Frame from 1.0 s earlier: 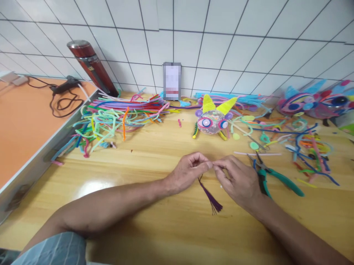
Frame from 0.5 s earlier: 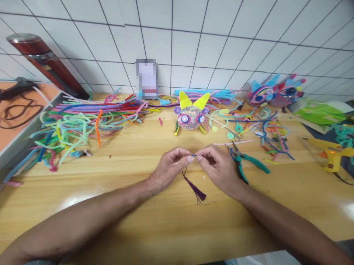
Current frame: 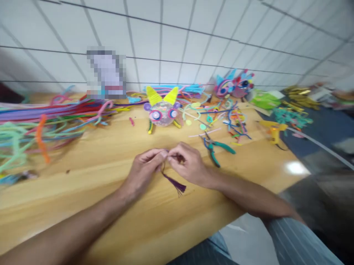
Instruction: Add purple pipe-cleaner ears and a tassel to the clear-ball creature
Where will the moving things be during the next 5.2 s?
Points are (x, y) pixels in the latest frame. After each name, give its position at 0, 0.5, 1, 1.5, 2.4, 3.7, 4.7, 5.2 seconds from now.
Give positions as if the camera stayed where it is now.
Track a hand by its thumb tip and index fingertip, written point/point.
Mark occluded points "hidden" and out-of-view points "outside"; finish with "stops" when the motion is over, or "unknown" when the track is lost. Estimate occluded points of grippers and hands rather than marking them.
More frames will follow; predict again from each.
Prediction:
dark purple tassel: hidden (161, 171) (174, 164) (168, 167) (171, 171) hidden (158, 193) (159, 187)
yellow hot glue gun: (274, 130) (274, 130) (280, 123) (287, 116) hidden (276, 132) stops
left hand: (168, 154)/(167, 160) (165, 145)/(162, 157) (172, 153)/(165, 153) (169, 154)/(165, 154) (169, 153)/(165, 155) (177, 167)/(173, 166) (176, 167)/(171, 168) (171, 161)/(167, 162)
right hand: (170, 156)/(171, 160) (212, 135)/(212, 135) unknown

